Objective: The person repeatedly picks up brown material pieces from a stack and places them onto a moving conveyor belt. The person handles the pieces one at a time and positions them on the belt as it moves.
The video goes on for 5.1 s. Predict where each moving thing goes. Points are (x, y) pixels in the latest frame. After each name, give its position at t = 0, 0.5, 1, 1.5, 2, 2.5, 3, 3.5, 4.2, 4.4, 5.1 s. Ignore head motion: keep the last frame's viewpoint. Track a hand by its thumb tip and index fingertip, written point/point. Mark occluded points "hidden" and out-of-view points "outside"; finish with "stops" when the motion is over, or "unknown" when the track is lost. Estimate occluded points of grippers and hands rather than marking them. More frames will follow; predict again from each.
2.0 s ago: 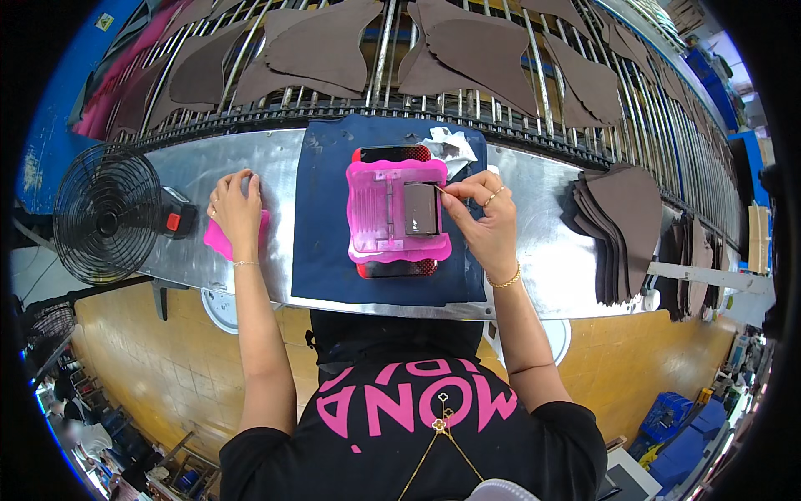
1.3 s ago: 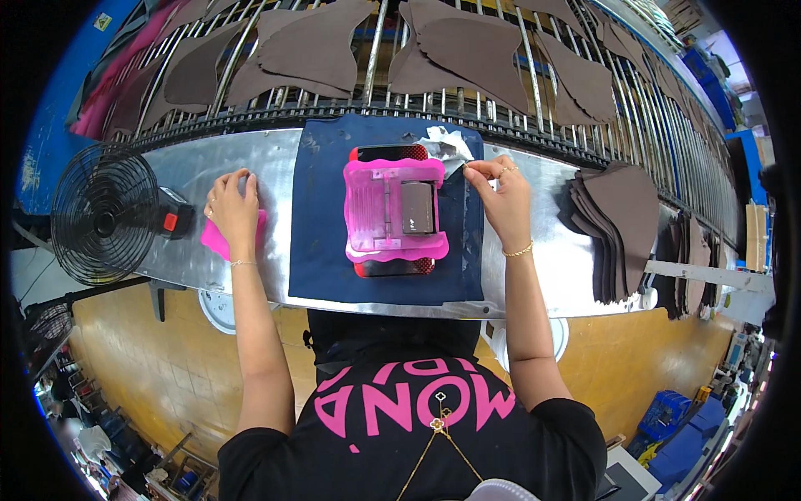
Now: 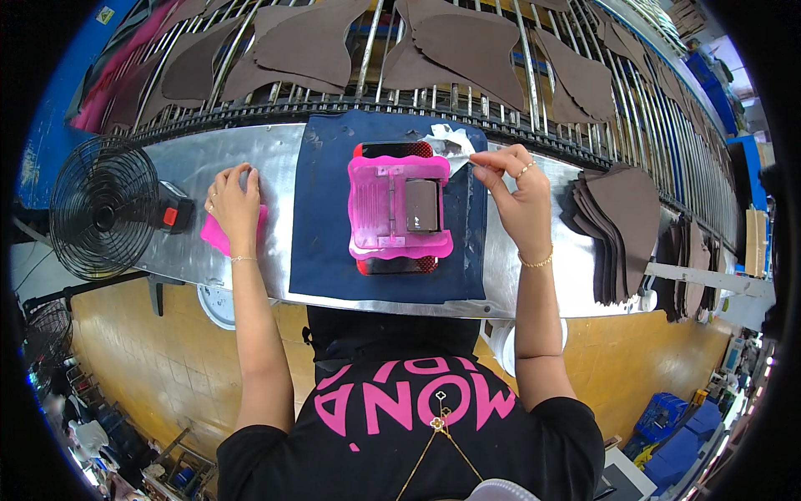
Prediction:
thin toothpick: (462, 157) (450, 183) (448, 181) (453, 185) (460, 202) (457, 186) (460, 191) (465, 200) (479, 213) (484, 221) (493, 220)
left hand: (252, 173)/(244, 166) (253, 167)/(214, 153) (402, 273)/(368, 152) (399, 261)/(368, 156) (399, 261)/(368, 157) (405, 262)/(376, 158) (411, 262)/(385, 160) unknown
right hand: (476, 172)/(475, 161) (472, 188)/(469, 184) (467, 189)/(467, 185) (476, 190)/(469, 186) (490, 200)/(476, 198) (485, 186)/(478, 183) (480, 184)/(479, 185) (478, 189)/(481, 189) (488, 210)/(491, 206) (493, 218)/(494, 211) (512, 216)/(514, 216)

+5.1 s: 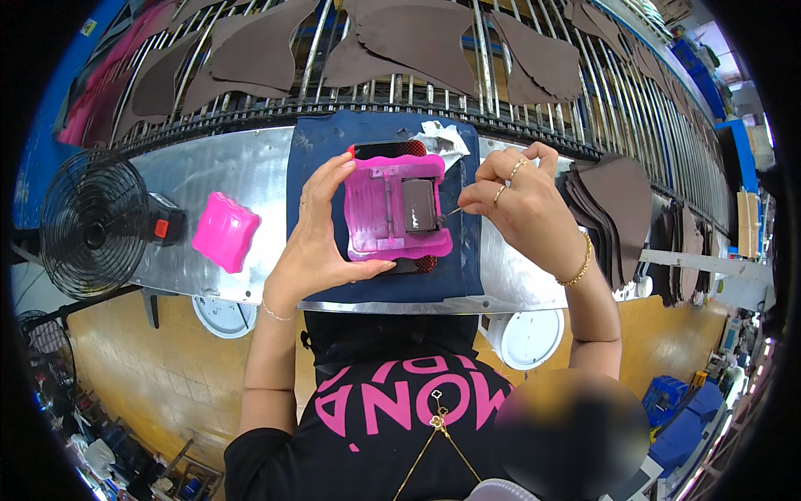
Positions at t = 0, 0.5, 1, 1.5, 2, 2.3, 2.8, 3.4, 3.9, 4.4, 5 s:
thin toothpick: (452, 213) (449, 214) (448, 215) (460, 210) (470, 158) (450, 139) (457, 157) (484, 176) (470, 222) (457, 227) (455, 228)
right hand: (472, 208)/(474, 207) (467, 212)/(470, 206) (456, 217)/(453, 205) (465, 210)/(463, 204) (480, 162)/(478, 155) (459, 138)/(462, 135) (466, 160)/(471, 155) (496, 181)/(495, 175) (491, 221)/(486, 212) (475, 228)/(471, 221) (475, 229)/(470, 225)

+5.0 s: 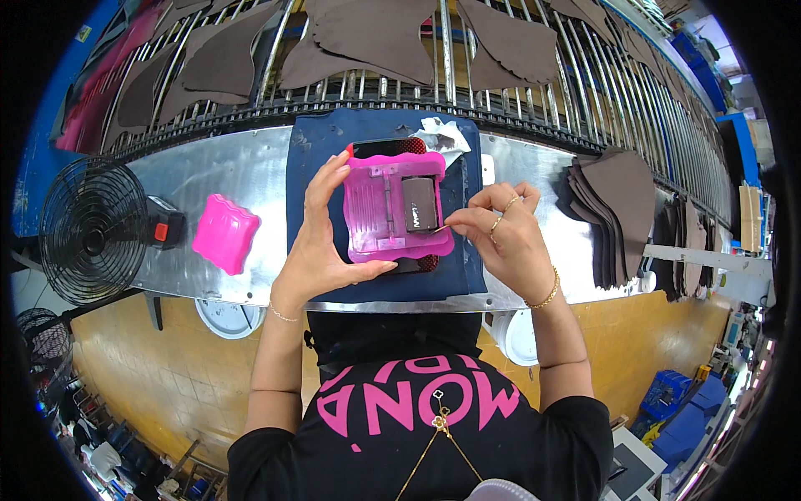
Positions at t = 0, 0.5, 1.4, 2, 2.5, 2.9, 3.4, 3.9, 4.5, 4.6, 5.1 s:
thin toothpick: (439, 228) (454, 226) (458, 229) (456, 230) (459, 225) (455, 225) (450, 225) (472, 219) (462, 220) stops
right hand: (461, 228)/(455, 225) (483, 227)/(473, 223) (492, 237)/(478, 230) (482, 237)/(473, 231) (487, 235)/(477, 228) (478, 234)/(472, 224) (473, 234)/(467, 223) (497, 223)/(490, 218) (482, 224)/(479, 217) (481, 223)/(477, 216) (473, 217)/(467, 210)

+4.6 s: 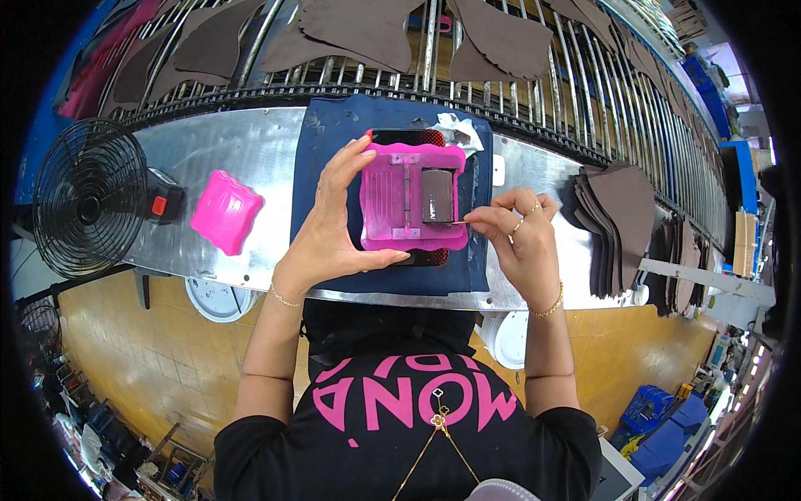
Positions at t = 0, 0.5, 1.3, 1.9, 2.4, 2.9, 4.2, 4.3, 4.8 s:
thin toothpick: (456, 223) (454, 221) (475, 215) (462, 239) (465, 236) (467, 238) (469, 225) (471, 224) (509, 205)
right hand: (477, 228)/(473, 220) (468, 220)/(463, 212) (489, 229)/(487, 220) (476, 260)/(472, 235) (472, 254)/(468, 225) (469, 254)/(466, 225) (474, 240)/(474, 211) (477, 239)/(476, 210) (509, 219)/(510, 194)

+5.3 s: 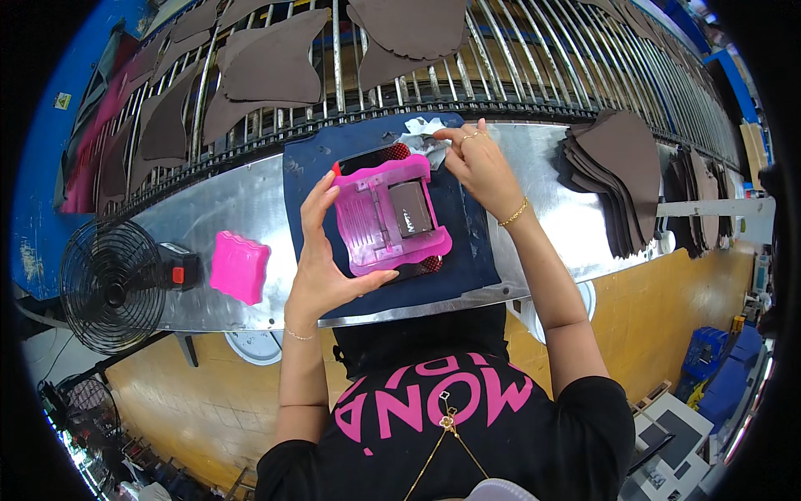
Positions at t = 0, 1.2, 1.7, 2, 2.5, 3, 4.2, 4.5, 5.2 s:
thin toothpick: (443, 142) (456, 152) (454, 150) (462, 153) (457, 152) (457, 149) hidden hidden hidden
brown material piece: (625, 160) (625, 160) (625, 160) (625, 160) (625, 160) (625, 160) (622, 160) (626, 164) (655, 66)
right hand: (450, 149)/(438, 136) (466, 162)/(457, 149) (462, 157)/(460, 147) (469, 159)/(467, 151) (467, 159)/(468, 155) (465, 153)/(468, 146) (633, 209)/(648, 218) (633, 207)/(650, 218) (691, 160)/(683, 151)

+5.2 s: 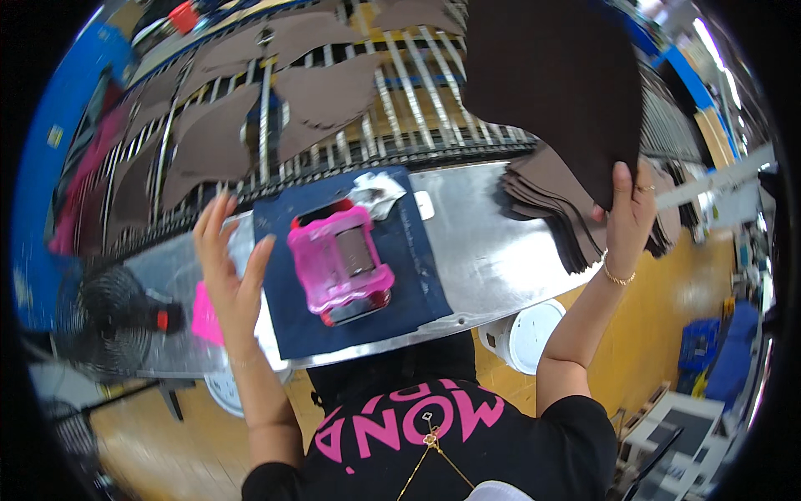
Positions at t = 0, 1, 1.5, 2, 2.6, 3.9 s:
brown material piece: (561, 81) (316, 194) (491, 183) (398, 76) (314, 113) (314, 113)
left hand: (273, 241)/(218, 195) (207, 283)/(209, 283) (345, 246)/(338, 240) (260, 211)/(252, 187) (219, 284)/(206, 266) (237, 265)/(234, 283)
right hand: (618, 159)/(611, 154) (411, 230)/(408, 223) (539, 219)/(542, 216) (491, 120)/(491, 110) (393, 111)/(403, 106) (589, 221)/(603, 231)

